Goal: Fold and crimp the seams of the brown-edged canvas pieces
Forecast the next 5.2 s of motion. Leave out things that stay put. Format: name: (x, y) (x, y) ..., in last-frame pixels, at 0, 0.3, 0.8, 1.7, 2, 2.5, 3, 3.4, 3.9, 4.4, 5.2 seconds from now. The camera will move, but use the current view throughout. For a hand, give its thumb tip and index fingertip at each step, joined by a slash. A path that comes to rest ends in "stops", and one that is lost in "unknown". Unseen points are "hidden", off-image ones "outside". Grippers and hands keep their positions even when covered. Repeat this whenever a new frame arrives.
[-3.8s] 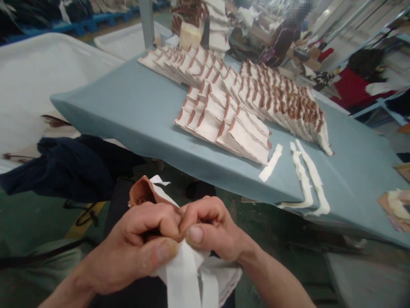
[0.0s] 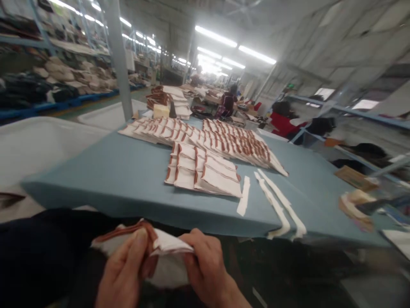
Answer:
brown-edged canvas piece: (151, 248) (171, 245) (166, 265) (160, 307) (162, 307) (151, 299) (152, 296) (150, 293) (151, 287) outside outside
left hand: (144, 241)/(148, 258) (155, 243)/(157, 233) (164, 258)/(169, 258) (145, 292)/outside (145, 292)/outside (146, 286)/outside (144, 286)/outside (144, 287)/outside (149, 281)/(152, 300) (146, 275)/(147, 300) (158, 271)/(153, 298)
right hand: (183, 255)/(175, 253) (189, 257)/(183, 257) (187, 258)/(182, 262) (146, 290)/(159, 288) (145, 288)/(156, 288) (153, 290)/(153, 296) (156, 285)/(155, 291) (151, 285)/(151, 290) (158, 272)/(159, 280) (161, 270)/(160, 277) (160, 280)/(160, 267)

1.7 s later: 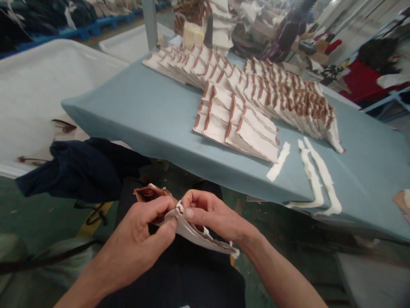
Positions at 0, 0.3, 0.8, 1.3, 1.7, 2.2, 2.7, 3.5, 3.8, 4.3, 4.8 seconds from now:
brown-edged canvas piece: (183, 224) (183, 224) (175, 217) (175, 215) (173, 213) (175, 210) (185, 230) (185, 225) (174, 207) (192, 205) (211, 200)
left hand: (176, 216)/(175, 235) (175, 216)/(173, 232) (176, 211)/(170, 229) (173, 211)/(172, 229) (174, 212)/(171, 232) (177, 208)/(180, 222) (175, 203)/(176, 221) (186, 203)/(181, 220) (191, 201)/(193, 211) (211, 193)/(205, 206) (243, 190)/(236, 200)
right hand: (179, 218)/(187, 216) (175, 213)/(184, 215) (181, 216)/(182, 220) (183, 212)/(182, 216) (180, 212)/(180, 215) (186, 204)/(186, 210) (189, 203)/(189, 208) (188, 210)/(188, 200) (192, 207)/(191, 203) (225, 217)/(218, 209) (271, 174)/(273, 174)

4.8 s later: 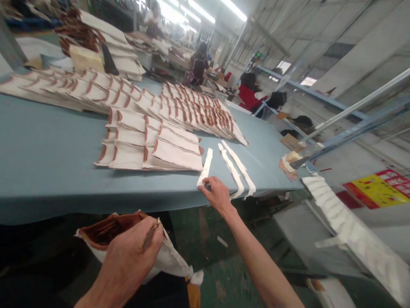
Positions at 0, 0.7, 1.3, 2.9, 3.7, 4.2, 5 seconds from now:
brown-edged canvas piece: (138, 248) (166, 221) (166, 221) (166, 221) (166, 221) (136, 271) outside
white tape strip: (206, 168) (207, 168) (208, 166) (207, 168) (189, 177) (121, 223) (35, 290)
left hand: (159, 225)/(156, 239) (198, 187)/(199, 183) (202, 188)/(201, 189) (202, 188)/(203, 181) (208, 189)/(208, 194) (53, 247)/(106, 235) (34, 303)/outside
right hand: (201, 186)/(203, 184) (209, 179)/(207, 185) (210, 175)/(212, 182) (235, 116)/(233, 119) (196, 142)/(202, 157) (151, 195)/(154, 194) (51, 280)/(66, 270)

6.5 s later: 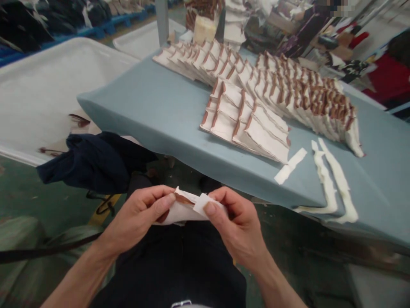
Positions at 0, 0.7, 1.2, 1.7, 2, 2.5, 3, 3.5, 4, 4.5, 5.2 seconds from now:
brown-edged canvas piece: (183, 210) (183, 206) (184, 202) (183, 201) (185, 203) (183, 203) (181, 204) (182, 205) (173, 204) (176, 220) (179, 223)
white tape strip: (206, 205) (197, 200) (199, 197) (194, 213) (194, 200) (189, 201) (187, 201) (191, 201) (191, 215) (189, 238) (185, 249)
left hand: (177, 197)/(179, 208) (183, 191)/(179, 209) (184, 191)/(181, 204) (184, 193)/(188, 202) (184, 192)/(184, 206) (180, 192)/(180, 207) (180, 192)/(178, 207) (183, 201)/(183, 204) (182, 205)/(187, 213) (179, 207)/(181, 213) (163, 211)/(171, 218)
right hand: (199, 201)/(203, 211) (188, 194)/(194, 202) (192, 191)/(198, 199) (181, 203)/(191, 214) (190, 193)/(196, 202) (185, 193)/(193, 202) (184, 195)/(192, 201) (184, 196)/(194, 203) (187, 197)/(190, 203) (187, 188)/(193, 187) (165, 217)/(191, 214)

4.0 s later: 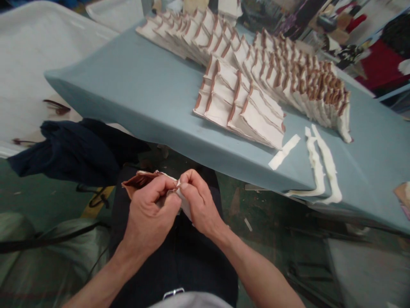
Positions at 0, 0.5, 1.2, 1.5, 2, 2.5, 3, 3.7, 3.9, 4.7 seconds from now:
brown-edged canvas piece: (167, 193) (165, 212) (164, 214) (167, 209) (176, 210) (184, 217) (184, 215) (174, 214) (173, 215) (174, 225)
white tape strip: (184, 202) (181, 225) (177, 236) (172, 238) (172, 238) (168, 257) (192, 249) (165, 250) (170, 252) (154, 264)
left hand: (173, 192)/(179, 200) (169, 193)/(173, 200) (152, 199)/(161, 206) (156, 197)/(169, 200) (166, 196)/(182, 199) (177, 198)/(181, 196) (168, 202)/(182, 196) (164, 191)/(165, 200) (149, 184)/(163, 205) (146, 213)/(118, 244)
right hand: (179, 184)/(183, 190) (178, 174)/(185, 173) (154, 205)/(183, 201) (147, 215)/(189, 201) (169, 194)/(190, 206) (172, 184)/(186, 206) (176, 207)/(202, 205) (180, 198)/(180, 209) (178, 195)/(181, 204) (193, 184)/(191, 187)

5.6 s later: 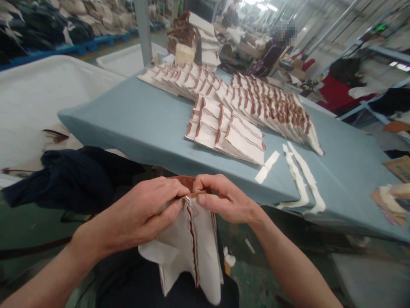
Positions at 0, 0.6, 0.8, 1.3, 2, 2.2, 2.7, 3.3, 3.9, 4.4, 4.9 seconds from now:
brown-edged canvas piece: (187, 235) (176, 233) (177, 233) (175, 230) (171, 229) (170, 231) (170, 233) (172, 231) (172, 235) (170, 236) (166, 237)
white tape strip: (157, 252) (148, 255) (148, 254) (146, 254) (142, 252) (142, 253) (142, 256) (142, 254) (138, 263) stops
left hand: (181, 200)/(189, 206) (170, 208)/(176, 221) (173, 209)/(176, 223) (175, 200)/(174, 217) (172, 201)/(169, 217) (171, 200)/(168, 216) (174, 203)/(168, 219) (173, 200)/(168, 214) (174, 214)/(167, 222) (168, 209)/(166, 221) (172, 213)/(163, 224)
right hand: (193, 200)/(205, 202) (178, 216)/(192, 211) (179, 214)/(190, 212) (181, 204)/(188, 207) (178, 203)/(182, 207) (175, 204)/(181, 208) (177, 203)/(182, 206) (179, 204)/(185, 208) (180, 207)/(184, 212) (174, 211)/(181, 213) (166, 212)/(179, 214)

